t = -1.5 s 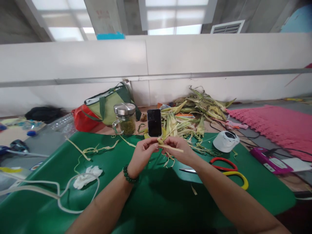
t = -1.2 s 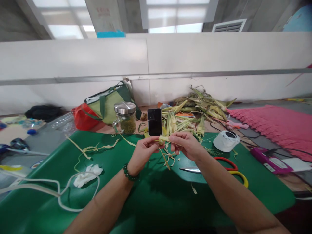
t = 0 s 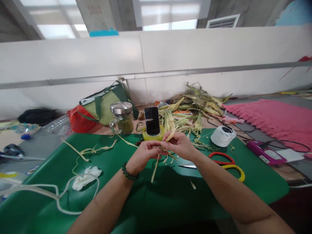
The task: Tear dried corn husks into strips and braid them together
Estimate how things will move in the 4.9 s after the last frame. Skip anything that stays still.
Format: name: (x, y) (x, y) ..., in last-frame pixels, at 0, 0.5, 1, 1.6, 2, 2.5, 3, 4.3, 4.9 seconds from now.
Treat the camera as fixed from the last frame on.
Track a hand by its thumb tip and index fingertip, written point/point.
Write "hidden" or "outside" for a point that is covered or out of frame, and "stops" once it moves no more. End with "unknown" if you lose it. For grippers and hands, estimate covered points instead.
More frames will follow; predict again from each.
braided corn husk strips: (160, 147) (160, 142) (160, 142) (160, 143) (160, 143) (158, 145) (158, 145) (155, 148) (154, 144)
left hand: (167, 149)/(167, 146) (164, 145)/(163, 140) (164, 143)/(165, 142) (162, 140)/(166, 144) (165, 147)/(165, 144) (162, 147)/(160, 144) (162, 147)/(162, 146) (161, 146)/(162, 149) (151, 141)/(154, 134)
right hand: (160, 144)/(163, 145) (162, 136)/(168, 145) (160, 139)/(164, 143) (160, 139)/(163, 142) (162, 137)/(166, 143) (163, 149)/(167, 153) (164, 146)/(169, 151) (156, 146)/(156, 150) (149, 155)/(154, 156)

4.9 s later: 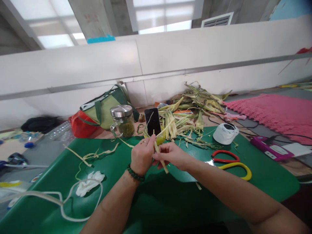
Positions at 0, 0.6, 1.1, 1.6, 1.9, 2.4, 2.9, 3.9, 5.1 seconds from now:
braided corn husk strips: (156, 146) (157, 143) (159, 143) (160, 142) (160, 143) (159, 142) (155, 139) (161, 147) (161, 145)
left hand: (153, 142)/(156, 136) (160, 139)/(163, 137) (163, 143)/(165, 138) (164, 143)/(165, 139) (164, 143)/(165, 140) (164, 142)/(164, 140) (158, 139)/(158, 137) (165, 146)/(167, 145) (166, 146)/(166, 145)
right hand: (151, 157)/(157, 158) (157, 143)/(157, 146) (160, 142)/(162, 147) (162, 144)/(162, 148) (162, 145)/(163, 149) (163, 141)/(164, 144) (166, 139)/(164, 141) (161, 142)/(164, 146) (163, 139)/(166, 143)

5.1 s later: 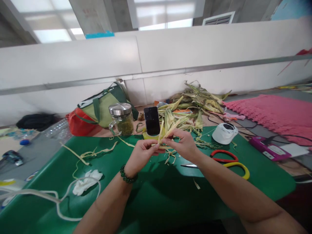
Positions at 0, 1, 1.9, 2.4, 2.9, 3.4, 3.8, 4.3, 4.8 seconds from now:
left hand: (165, 145)/(165, 144) (165, 148)/(166, 145) (161, 142)/(162, 137) (158, 138)/(163, 137) (163, 144)/(163, 139) (163, 146)/(164, 140) (161, 142)/(163, 138) (162, 145)/(165, 139) (165, 150)/(169, 143)
right hand: (162, 138)/(165, 142) (166, 137)/(173, 149) (161, 154)/(160, 157) (159, 151)/(165, 148) (161, 144)/(161, 146) (161, 143)/(162, 146) (163, 141)/(162, 143) (159, 145)/(161, 148) (161, 144)/(163, 148)

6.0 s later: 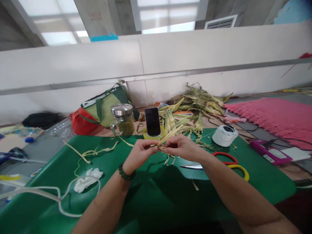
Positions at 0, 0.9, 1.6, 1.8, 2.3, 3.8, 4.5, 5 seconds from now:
left hand: (162, 147)/(164, 144) (163, 153)/(168, 152) (163, 145)/(163, 144) (163, 145)/(164, 144) (161, 144)/(162, 143) (158, 148)/(164, 151) (160, 151)/(163, 150) (161, 151)/(162, 148)
right hand: (163, 149)/(168, 154) (161, 147)/(157, 148) (165, 136)/(169, 145) (161, 139)/(162, 141) (157, 152)/(156, 151) (161, 143)/(158, 145) (163, 147)/(160, 148) (165, 149)/(164, 151)

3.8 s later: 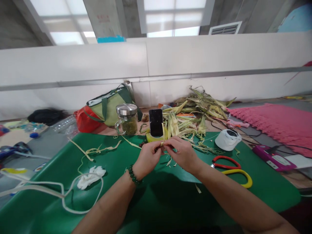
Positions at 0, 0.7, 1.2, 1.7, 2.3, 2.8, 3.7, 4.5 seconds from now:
braided corn husk strips: (162, 146) (164, 148) (165, 148) (167, 149) (166, 149) (166, 148) (165, 147) (169, 149)
left hand: (161, 149)/(168, 152) (164, 152)/(166, 151) (164, 152)/(165, 149) (164, 152)/(164, 151) (170, 151)/(164, 150) (164, 153)/(169, 156) (167, 151)/(169, 159) (173, 155)/(175, 156)
right hand: (165, 144)/(162, 146) (167, 148)/(164, 148) (168, 150)/(168, 152) (170, 148)/(170, 151) (167, 149)/(169, 154) (168, 145)/(170, 149) (169, 148)/(170, 153) (171, 143)/(172, 147)

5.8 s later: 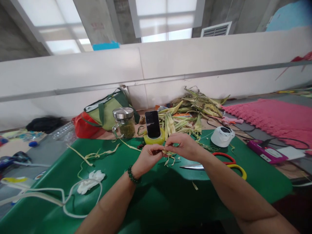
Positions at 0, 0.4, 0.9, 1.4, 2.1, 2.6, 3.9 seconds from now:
braided corn husk strips: (164, 150) (163, 150) (159, 144) (163, 146) (166, 148) (164, 145) (160, 145)
left hand: (170, 155)/(171, 152) (167, 149)/(166, 148) (160, 143)/(157, 142) (162, 146)/(159, 146) (160, 146)/(157, 148) (160, 144)/(156, 149) (161, 147)/(160, 158)
right hand: (164, 147)/(167, 150) (167, 140)/(167, 143) (157, 148)/(161, 142) (159, 147)/(164, 145) (165, 151)/(165, 148) (160, 151)/(164, 146) (161, 153)/(161, 144)

